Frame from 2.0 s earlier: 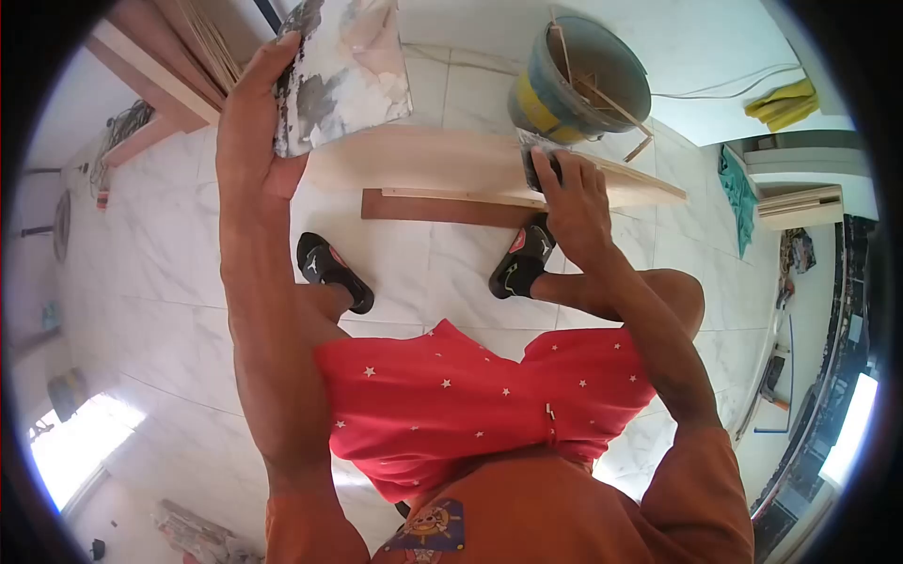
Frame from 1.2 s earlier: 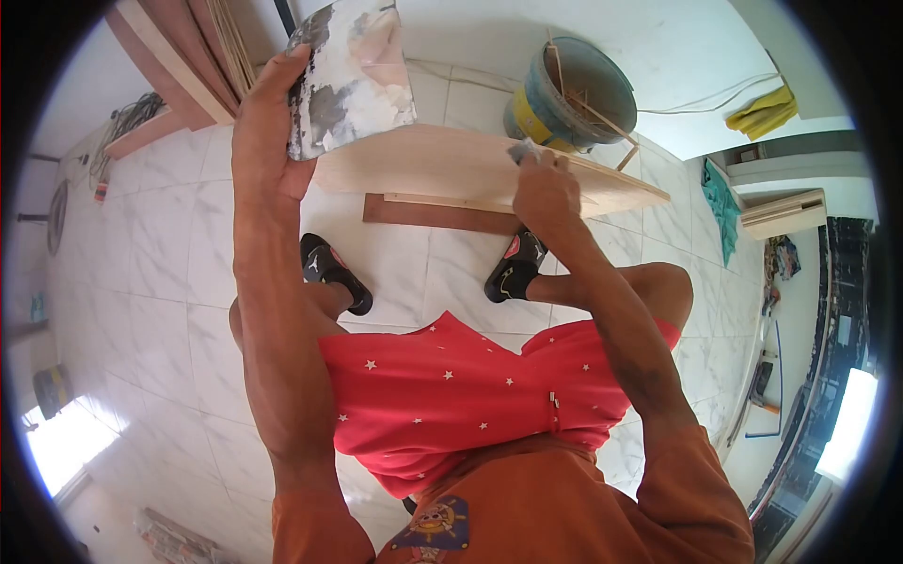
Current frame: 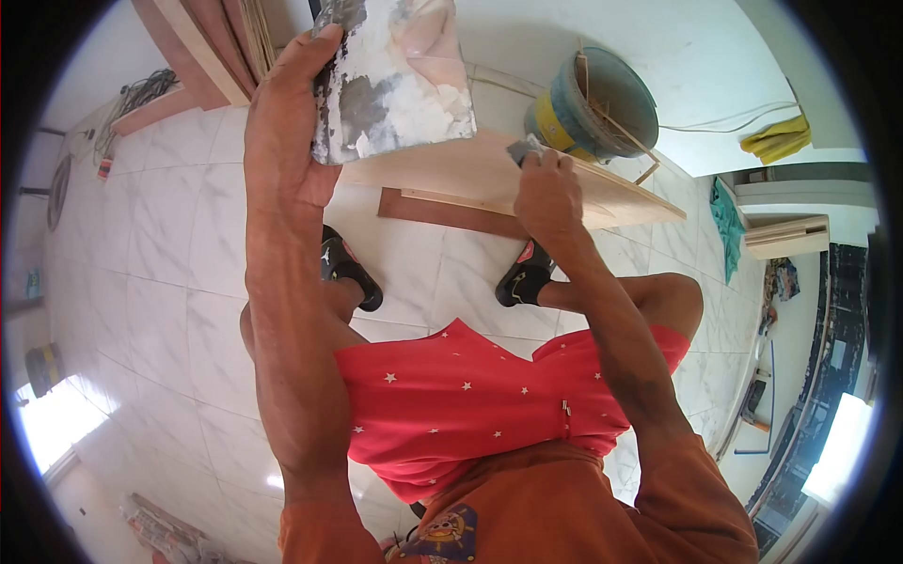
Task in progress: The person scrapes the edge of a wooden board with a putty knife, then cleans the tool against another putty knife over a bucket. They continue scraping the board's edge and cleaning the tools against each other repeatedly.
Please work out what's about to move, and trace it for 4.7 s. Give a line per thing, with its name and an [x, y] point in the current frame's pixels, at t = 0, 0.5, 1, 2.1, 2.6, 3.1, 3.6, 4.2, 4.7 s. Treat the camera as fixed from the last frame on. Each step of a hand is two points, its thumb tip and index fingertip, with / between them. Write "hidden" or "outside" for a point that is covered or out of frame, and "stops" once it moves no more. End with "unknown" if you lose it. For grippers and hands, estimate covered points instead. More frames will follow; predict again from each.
putty-covered wide scraper blade: [394, 76] [380, 83] [371, 88] [349, 95] [345, 97] [414, 95] [453, 108] [506, 143] [543, 160]
dark metal scraper blade: [528, 151] [559, 156] hidden [575, 191] [578, 196] [591, 189] [616, 209] [621, 212] [613, 206]
left hand: [327, 36]/[349, 31] [310, 32]/[337, 31] [296, 44]/[323, 34] [268, 54]/[300, 35] [289, 66]/[311, 55] [367, 55]/[383, 51] [414, 68]/[426, 68] [486, 100]/[491, 101] [533, 120]/[528, 117]
right hand: [527, 183]/[536, 162] [557, 189]/[563, 168] [443, 174]/[466, 148] [581, 196]/[580, 182] [586, 205]/[585, 189] [593, 211]/[583, 179] [625, 227]/[618, 206] [634, 232]/[622, 204] [639, 243]/[625, 201]

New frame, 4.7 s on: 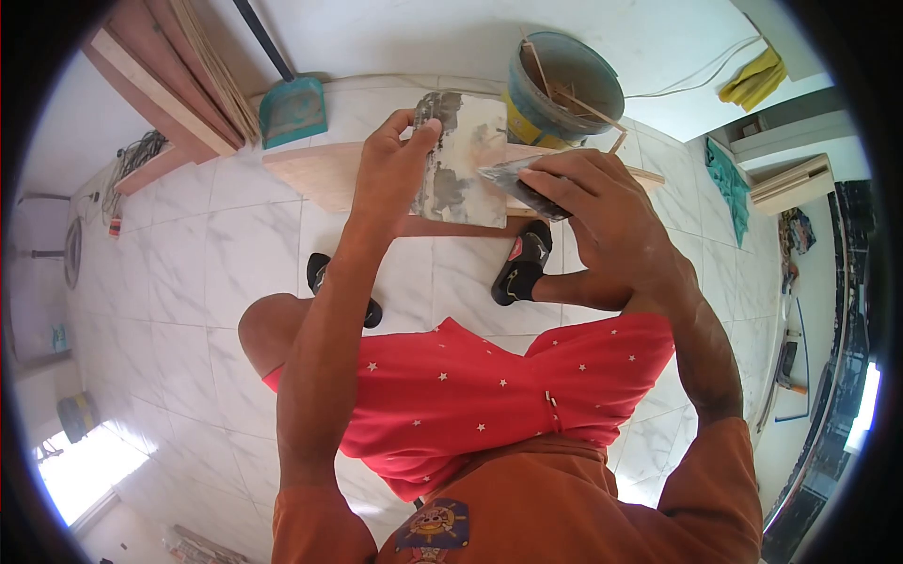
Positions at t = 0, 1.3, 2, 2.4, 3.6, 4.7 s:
putty-covered wide scraper blade: [460, 158] [440, 141] [439, 139] [433, 135] [432, 134] [409, 127]
dark metal scraper blade: [525, 185] [573, 165] [541, 160] [544, 150] [595, 164] [530, 173]
left hand: [436, 124]/[439, 121] [407, 108]/[415, 107] [403, 106]/[411, 104] [395, 102]/[403, 100] [396, 101]/[404, 99] [367, 94]/[378, 90]
right hand: [569, 216]/[531, 176] [592, 181]/[571, 165] [564, 181]/[547, 157] [567, 171]/[551, 150] [598, 184]/[597, 171] [542, 187]/[527, 168]

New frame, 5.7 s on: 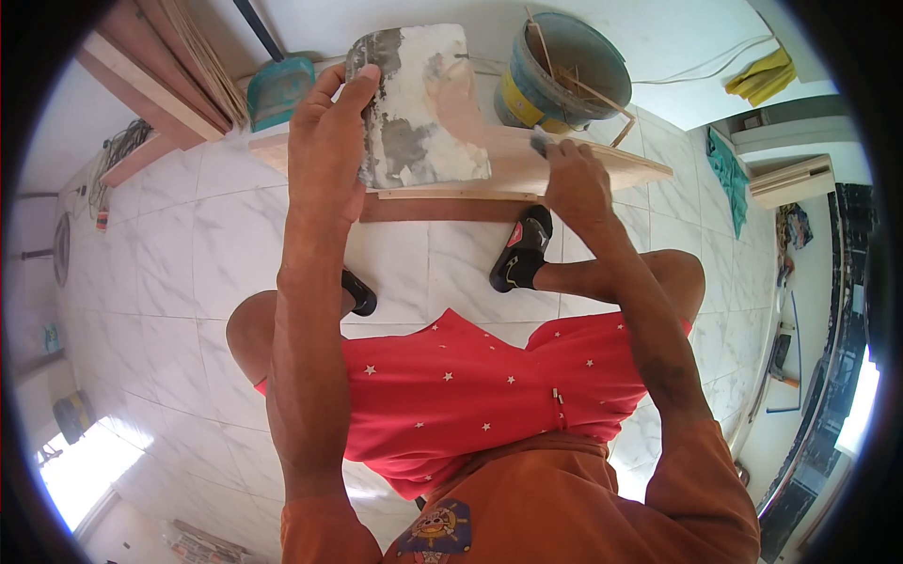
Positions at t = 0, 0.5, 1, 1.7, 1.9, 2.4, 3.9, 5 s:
putty-covered wide scraper blade: [419, 106] [415, 106] [417, 105] [399, 102] [379, 108] [312, 378] [554, 137] [596, 89]
dark metal scraper blade: [543, 145] [528, 144] [552, 157] [540, 143] [537, 140] [492, 210] [700, 212] [667, 161]
left hand: [369, 69]/[384, 66] [365, 69]/[377, 64] [367, 67]/[382, 65] [346, 66]/[360, 61] [321, 79]/[337, 69] [254, 376]/[257, 351] [518, 90]/[521, 86] [587, 56]/[586, 64]
right hand: [556, 174]/[552, 156] [551, 174]/[535, 150] [576, 176]/[561, 154] [551, 173]/[536, 152] [553, 170]/[546, 149] [485, 195]/[479, 178] [715, 208]/[698, 190] [686, 168]/[676, 159]

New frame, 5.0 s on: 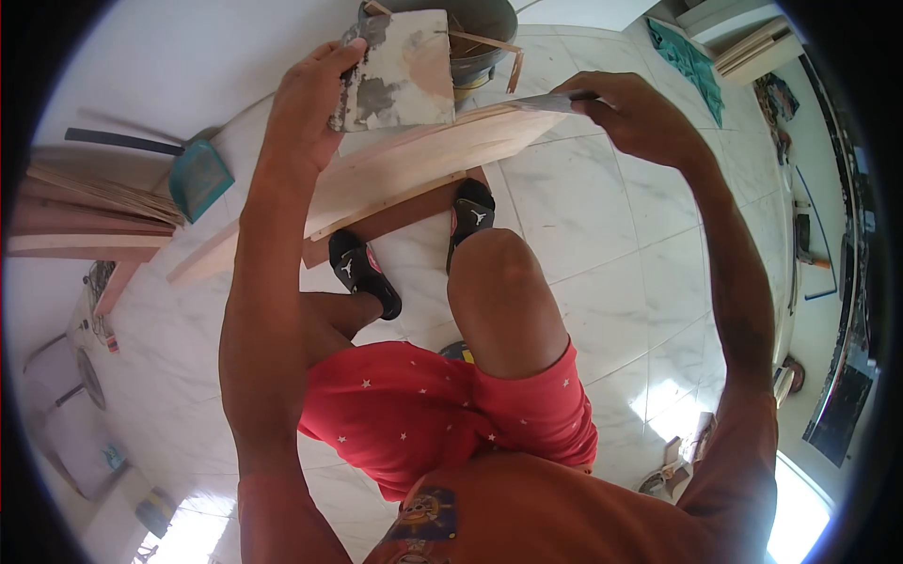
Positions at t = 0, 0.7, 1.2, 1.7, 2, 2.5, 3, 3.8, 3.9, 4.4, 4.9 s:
putty-covered wide scraper blade: [397, 70] [360, 79] [361, 79] [361, 82] [361, 84] [342, 89] [341, 88] [337, 92] [338, 91] [311, 95] [301, 104]
dark metal scraper blade: [550, 102] [477, 114] [470, 152] [461, 146] [454, 131] [479, 120] [415, 169] [446, 136] [457, 112] [460, 95] [484, 91]
left hand: [359, 43]/[370, 50] [298, 42]/[322, 41] [294, 42]/[321, 40] [288, 43]/[315, 39] [288, 43]/[313, 43] [268, 52]/[295, 47] [267, 55]/[297, 49] [264, 53]/[294, 50] [266, 54]/[295, 51] [234, 67]/[261, 61] [230, 76]/[256, 69]
right hand: [581, 99]/[564, 91] [505, 120]/[480, 112] [514, 151]/[481, 136] [499, 149]/[467, 136] [490, 141]/[460, 124] [507, 132]/[483, 115] [459, 167]/[426, 155] [476, 150]/[448, 131] [476, 124]/[469, 112] [436, 71]/[426, 61] [492, 85]/[492, 74]

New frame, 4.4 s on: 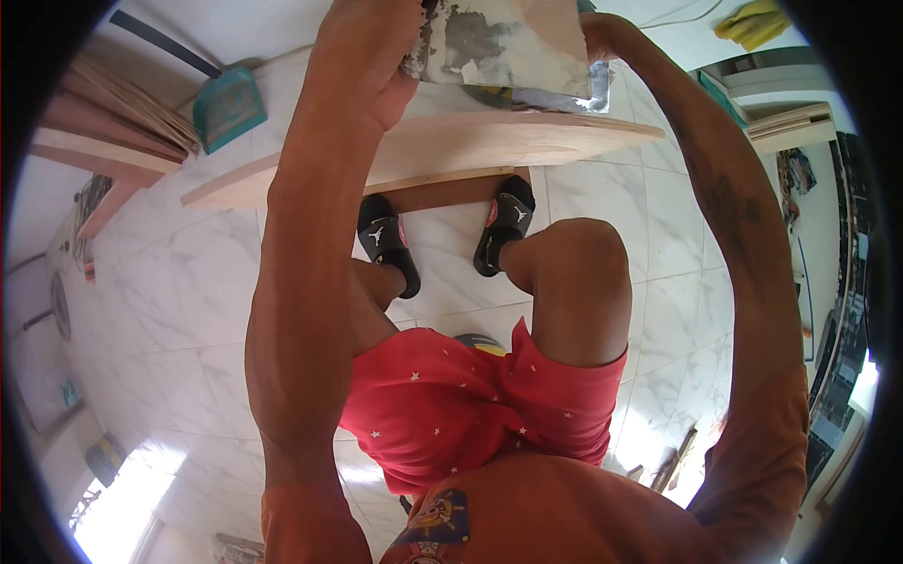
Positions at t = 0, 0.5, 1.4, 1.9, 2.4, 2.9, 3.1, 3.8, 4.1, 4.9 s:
putty-covered wide scraper blade: [501, 34] [491, 37] [528, 53] [524, 50] [524, 50] [535, 54] [538, 53] [530, 45] [532, 44] [523, 47]
dark metal scraper blade: [571, 96] [604, 101] [616, 131] [601, 136] [586, 140] [601, 128] [575, 149] [560, 142] [568, 143] [616, 136]
left hand: outside outside outside/[505, 8] outside/[501, 4] outside/[505, 8] [512, 13]/[514, 21] [515, 9]/[516, 17] [503, 1]/[507, 10] outside/[506, 10] [495, 5]/[502, 14]
right hand: [560, 67]/[546, 53] [617, 100]/[613, 90] [633, 157]/[626, 131] [612, 164]/[605, 132] [597, 166]/[587, 134] [618, 155]/[610, 128] [593, 171]/[583, 143] [584, 168]/[576, 138] [581, 165]/[571, 136] [631, 154]/[626, 137]

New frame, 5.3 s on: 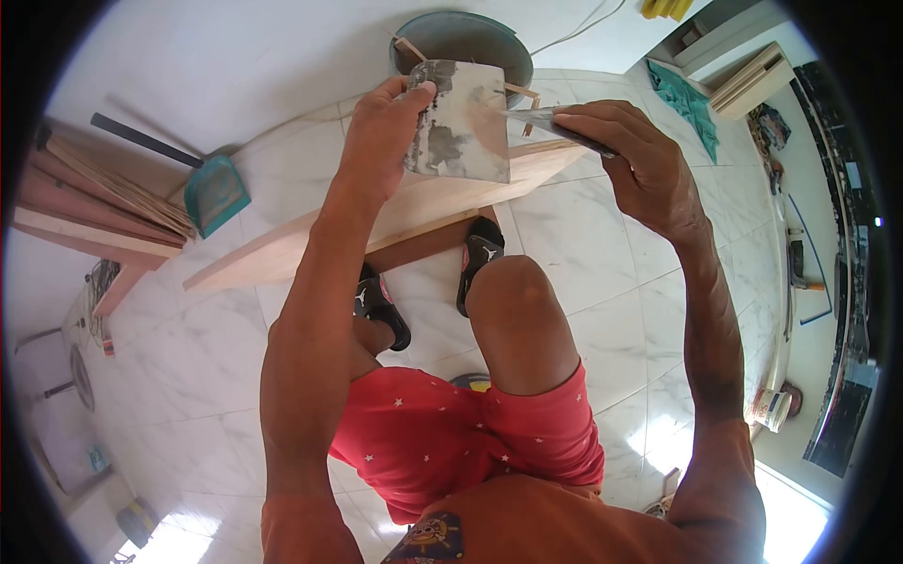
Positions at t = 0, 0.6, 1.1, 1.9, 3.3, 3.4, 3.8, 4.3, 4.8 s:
putty-covered wide scraper blade: [457, 120] [484, 124] [485, 122] [443, 96] stops
dark metal scraper blade: [559, 128] [564, 133] [563, 159] [564, 158] [560, 174] [551, 191] [579, 160] [542, 161] [576, 147]
left hand: [429, 83]/[438, 91] [462, 88]/[469, 92] [465, 85]/[468, 88] [406, 69]/[411, 74] [398, 64]/[406, 70] [402, 62]/[410, 69] [401, 60]/[413, 68] [394, 59]/[410, 65] [393, 59]/[409, 65]
right hand: [597, 142]/[569, 117] [599, 143]/[569, 124] [599, 153]/[570, 144] [584, 168]/[562, 152] [565, 195]/[544, 168] [566, 210]/[540, 188] [591, 174]/[590, 168] [554, 175]/[553, 169] [596, 158]/[583, 146]

